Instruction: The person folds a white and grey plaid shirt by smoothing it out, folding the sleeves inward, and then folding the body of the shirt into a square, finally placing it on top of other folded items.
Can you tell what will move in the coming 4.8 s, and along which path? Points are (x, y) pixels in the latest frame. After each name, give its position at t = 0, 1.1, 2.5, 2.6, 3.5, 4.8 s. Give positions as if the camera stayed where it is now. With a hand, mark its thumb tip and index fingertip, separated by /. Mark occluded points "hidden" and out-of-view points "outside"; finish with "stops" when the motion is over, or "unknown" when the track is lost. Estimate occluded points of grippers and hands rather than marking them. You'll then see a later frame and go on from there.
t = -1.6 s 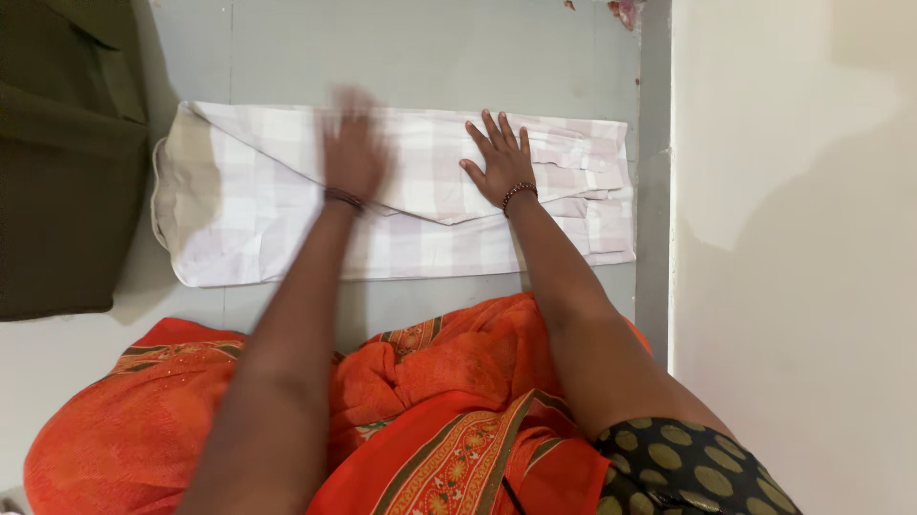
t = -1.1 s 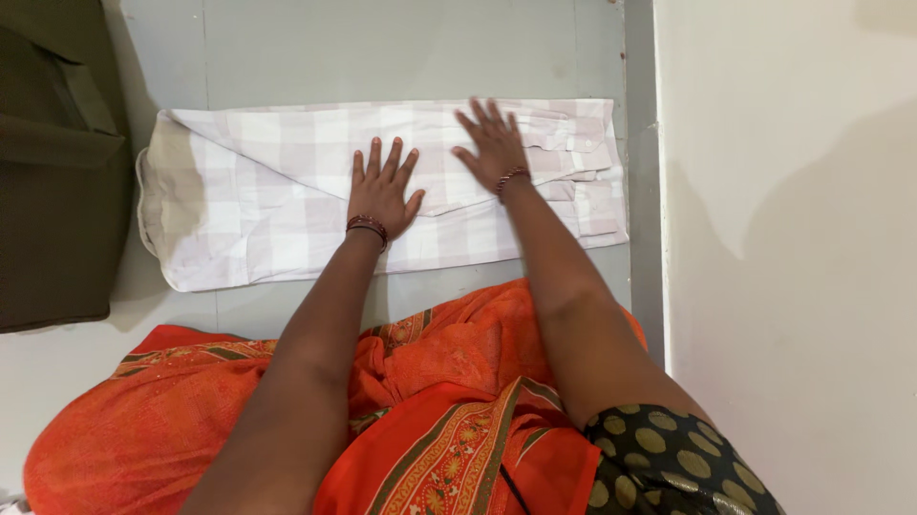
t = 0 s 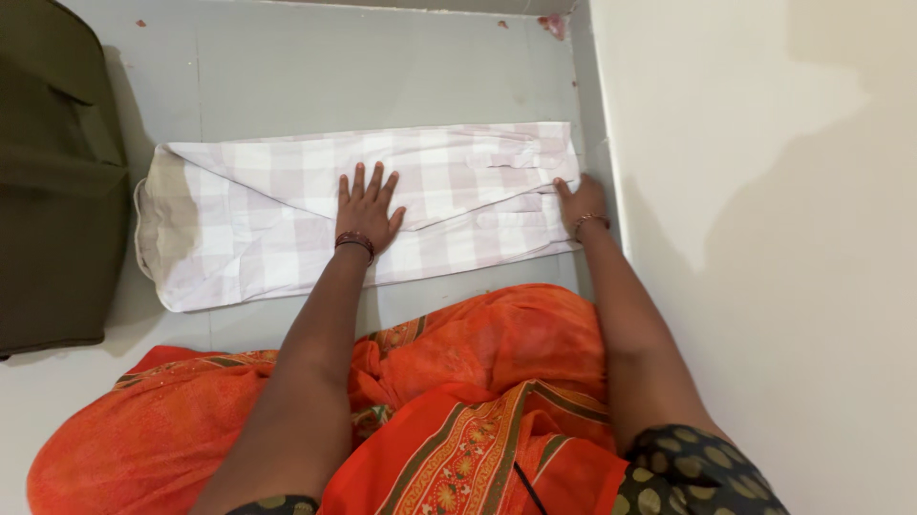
white and grey plaid shirt: (365, 212) (313, 215) (315, 216) stops
left hand: (402, 208)/(394, 173) (391, 263)/(386, 232) (424, 257)/(429, 230) (423, 258)/(430, 230) (427, 252)/(424, 211) (428, 251)/(424, 210)
right hand: (554, 181)/(583, 175) (436, 183)/(448, 175) (458, 196)/(458, 171) (449, 199)/(449, 168) (413, 195)/(411, 158) (422, 212)/(417, 170)

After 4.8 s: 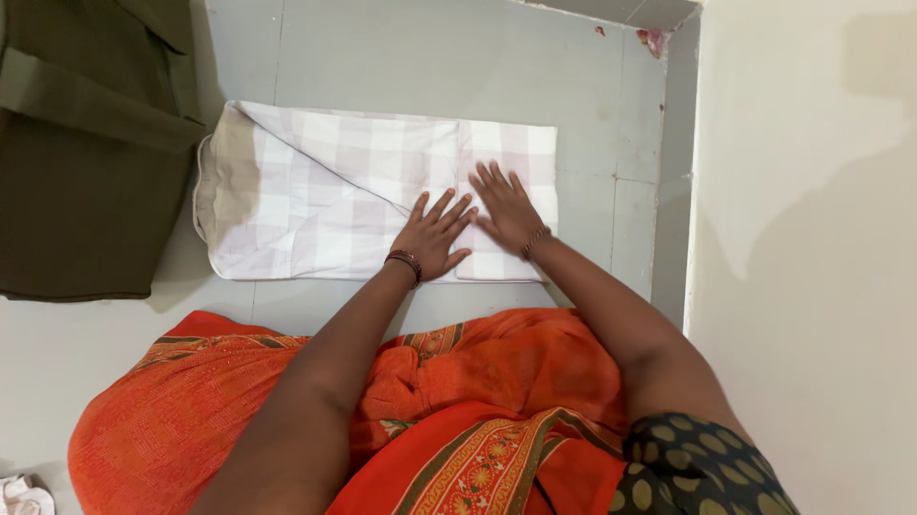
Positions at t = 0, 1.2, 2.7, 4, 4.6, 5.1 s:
left hand: (471, 251)/(474, 209) (469, 254)/(473, 212) (475, 307)/(482, 267) (491, 300)/(494, 254) (490, 305)/(492, 253) (489, 309)/(493, 254)
right hand: (471, 210)/(473, 168) (481, 249)/(486, 201) (525, 232)/(526, 205) (459, 156)/(465, 118) (461, 221)/(458, 177) (458, 201)/(456, 161)

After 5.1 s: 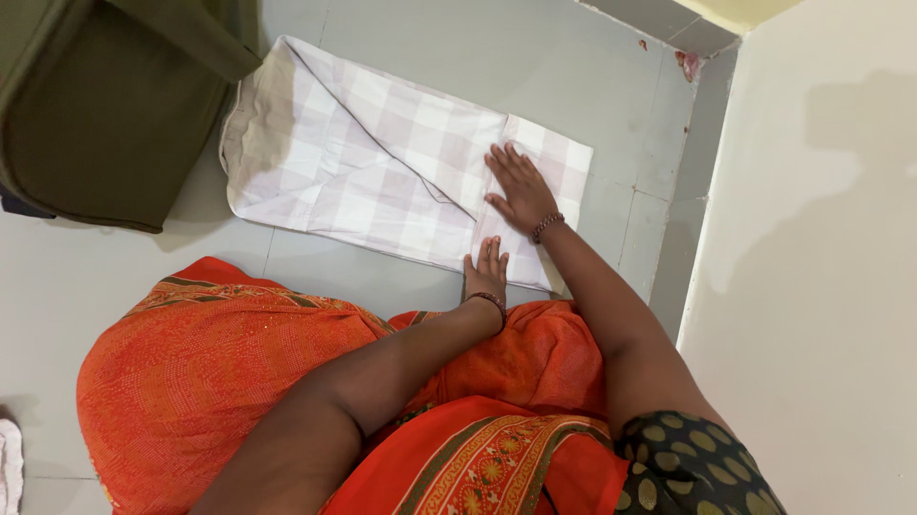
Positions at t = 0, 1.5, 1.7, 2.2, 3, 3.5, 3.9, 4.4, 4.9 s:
white and grey plaid shirt: (405, 166) (405, 166) (405, 166) (405, 155) (422, 149) (454, 151) (455, 152) (468, 155) (467, 152)
left hand: (490, 304)/(503, 251) (489, 304)/(501, 247) (490, 304)/(502, 246) (494, 276)/(509, 233) (432, 233)/(412, 192) (493, 236)/(470, 230) (474, 201)/(456, 197) (360, 193)/(334, 177) (384, 188)/(373, 190)
right hand: (483, 195)/(488, 155) (549, 169)/(559, 138) (557, 151)/(574, 121) (550, 231)/(567, 196) (527, 193)/(521, 149) (555, 147)/(522, 95) (528, 190)/(523, 143) (468, 260)/(504, 243) (478, 240)/(481, 240)

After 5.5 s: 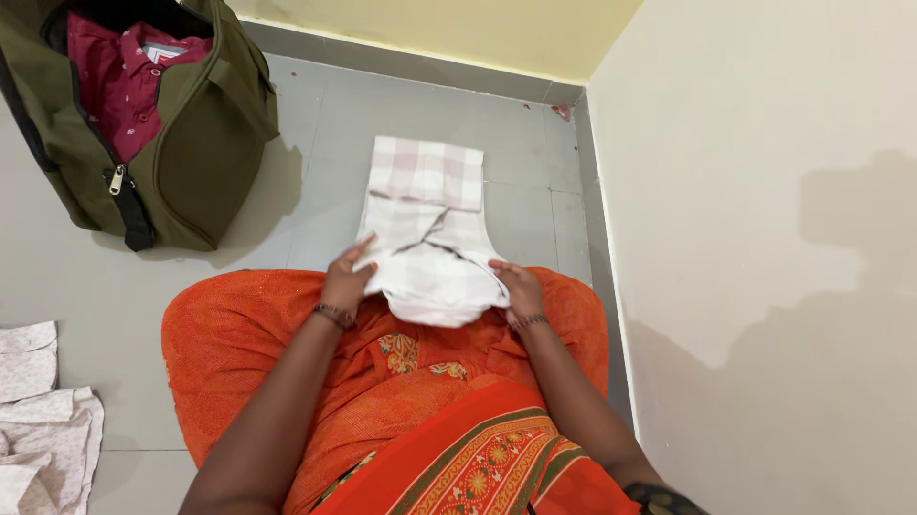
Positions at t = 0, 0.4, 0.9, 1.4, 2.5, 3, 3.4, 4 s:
white and grey plaid shirt: (430, 229) (428, 244) (430, 230) (429, 226) (435, 217) stops
left hand: (375, 269)/(372, 243) (373, 305)/(392, 267) (396, 242)/(396, 228) (384, 212)/(367, 211) (375, 188)/(363, 174) (525, 299)/(547, 288) unknown
right hand: (497, 271)/(490, 263) (502, 290)/(493, 260) (500, 241)/(496, 231) (475, 229)/(483, 227) (481, 202)/(496, 181) (472, 210)/(483, 181) (412, 242)/(404, 223) (368, 222)/(382, 194)

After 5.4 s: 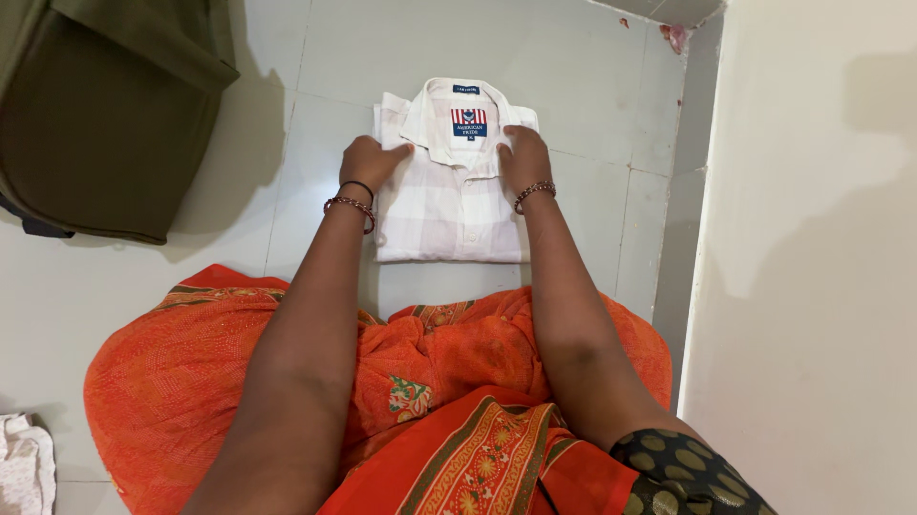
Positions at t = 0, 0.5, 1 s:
left hand: (406, 152)/(386, 169) (421, 174)/(418, 162) (444, 213)/(437, 174)
right hand: (501, 147)/(506, 130) (500, 141)/(504, 140) (479, 179)/(497, 190)

